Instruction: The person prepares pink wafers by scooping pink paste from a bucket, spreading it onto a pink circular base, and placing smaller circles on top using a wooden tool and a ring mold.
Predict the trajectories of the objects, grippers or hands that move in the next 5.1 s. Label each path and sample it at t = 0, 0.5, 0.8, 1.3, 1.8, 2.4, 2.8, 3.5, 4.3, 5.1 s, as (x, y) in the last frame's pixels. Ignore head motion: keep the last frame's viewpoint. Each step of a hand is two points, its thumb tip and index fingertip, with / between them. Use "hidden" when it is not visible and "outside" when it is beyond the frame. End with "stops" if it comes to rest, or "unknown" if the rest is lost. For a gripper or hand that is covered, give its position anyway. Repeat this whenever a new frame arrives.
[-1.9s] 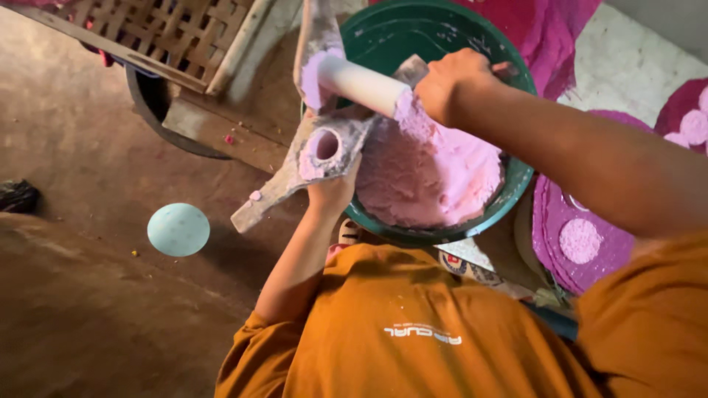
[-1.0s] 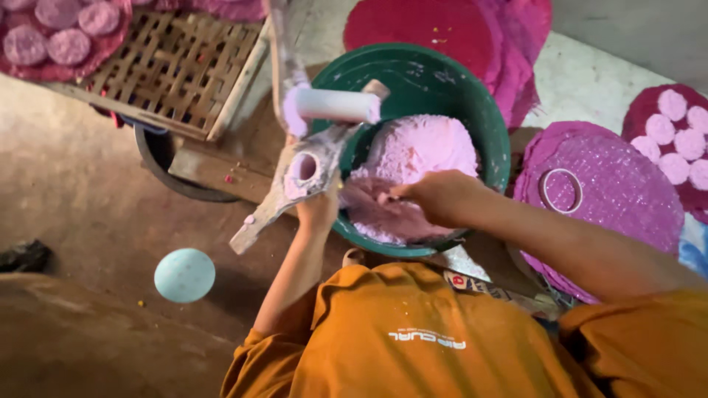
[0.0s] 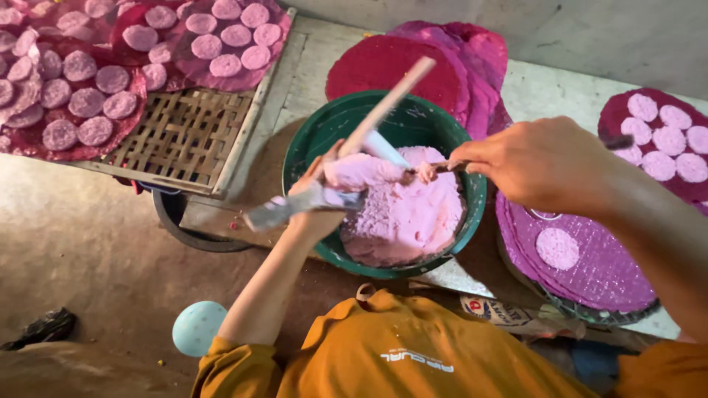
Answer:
wooden press base with brass tube: (321, 199) (312, 200) (327, 208) (309, 198) (299, 213) (292, 216) (296, 202) (322, 172) (434, 264) (524, 267)
wooden plunger with white piston: (365, 133) (360, 144) (384, 159) (369, 140) (355, 149) (333, 137) (337, 141) (318, 94) (527, 219) (539, 298)
long narrow spatula: (465, 165) (461, 190) (429, 203) (445, 177) (450, 176) (435, 171) (437, 187) (411, 197) hidden hidden
left hand: (368, 187)/(344, 143) (355, 199)/(347, 174) (369, 203)/(361, 160) (362, 206)/(346, 155) (341, 209)/(327, 167) (312, 200)/(298, 151) (331, 188)/(319, 156) (346, 174)/(327, 143) (423, 268)/(442, 251) (508, 295)/(527, 266)
right hand: (470, 171)/(449, 160) (491, 209)/(458, 191) (402, 215)/(392, 202) (436, 196)/(413, 179) (486, 198)/(446, 179) (483, 195)/(447, 178) (435, 204)/(407, 184) (411, 202)/(400, 175) (502, 244)/(510, 209) (567, 340)/(551, 274)

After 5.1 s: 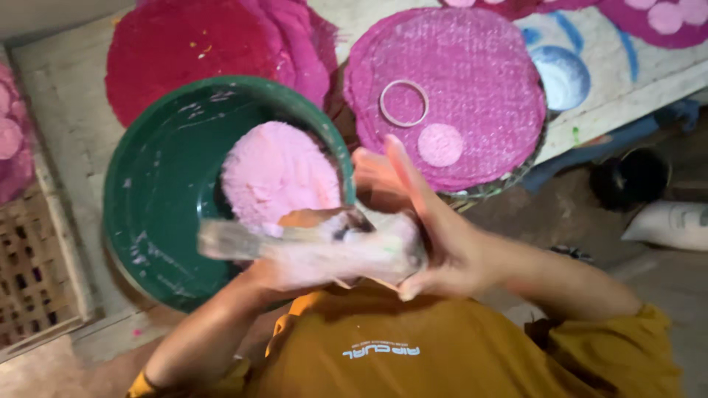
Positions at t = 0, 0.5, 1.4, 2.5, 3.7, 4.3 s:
wooden press base with brass tube: (343, 230) (541, 80) (603, 6) (445, 95) (431, 82) (447, 45)
wooden plunger with white piston: (371, 252) (558, 117) (647, 30) (455, 59) (451, 53) (495, 19)
white ring mold: (404, 104) (404, 104) (414, 109) (384, 96) stops
left hand: (358, 254)/(358, 216) (400, 191)/(364, 161) (435, 136)/(435, 117) (339, 71)/(351, 65) (341, 48)/(357, 44) (411, 97)/(386, 56)
right hand: (395, 292)/(356, 235) (523, 164)/(524, 136) (589, 83)/(582, 51) (494, 52)/(513, 97) (488, 54)/(502, 86) (550, 39)/(518, 82)

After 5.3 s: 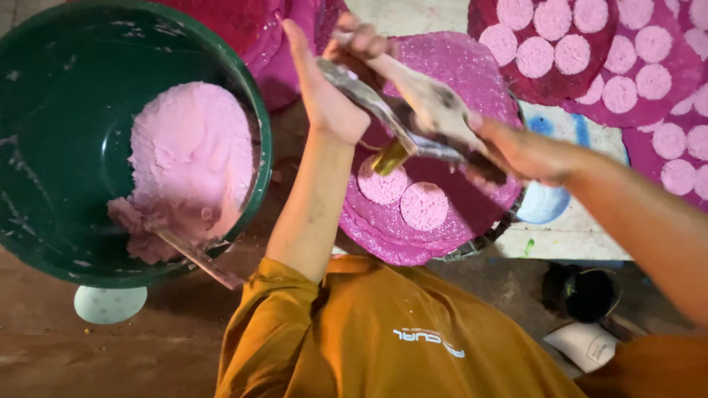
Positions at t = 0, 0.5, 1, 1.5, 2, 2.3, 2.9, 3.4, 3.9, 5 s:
wooden press base with brass tube: (404, 135) (369, 126) (363, 114) (426, 86) (327, 364) (203, 361) outside outside outside outside
wooden plunger with white piston: (437, 105) (391, 95) (379, 87) (469, 55) (379, 385) outside outside outside outside outside
small lump of pink dough: (269, 164) (269, 164) (269, 164) (269, 164) (269, 164) (269, 164) hidden hidden (317, 222) hidden
left hand: (277, 30)/(344, 34) (264, 51)/(297, 64) (249, 25)/(283, 47) (420, 129)/(412, 63) (350, 328)/(361, 315) (211, 368)/(210, 334) (23, 226)/(25, 220) (24, 219)/(14, 194) (41, 215)/(29, 195) (37, 213)/outside
right hand: (475, 121)/(468, 167) (425, 106)/(455, 144) (409, 104)/(418, 118) (501, 118)/(496, 99) (425, 384)/(415, 318) outside/(367, 347) (246, 209)/(248, 202) (251, 188)/(251, 169) (257, 235)/(252, 213) (206, 179)/(206, 178)

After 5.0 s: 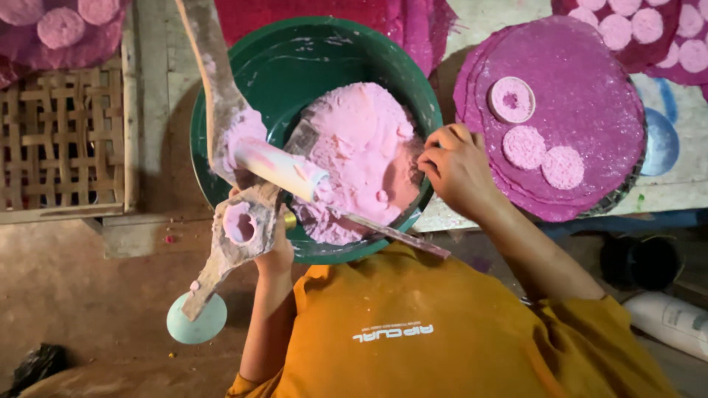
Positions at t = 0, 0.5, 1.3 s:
right hand: (423, 169)/(423, 167) (433, 155)/(438, 150) (486, 44)/(484, 27)

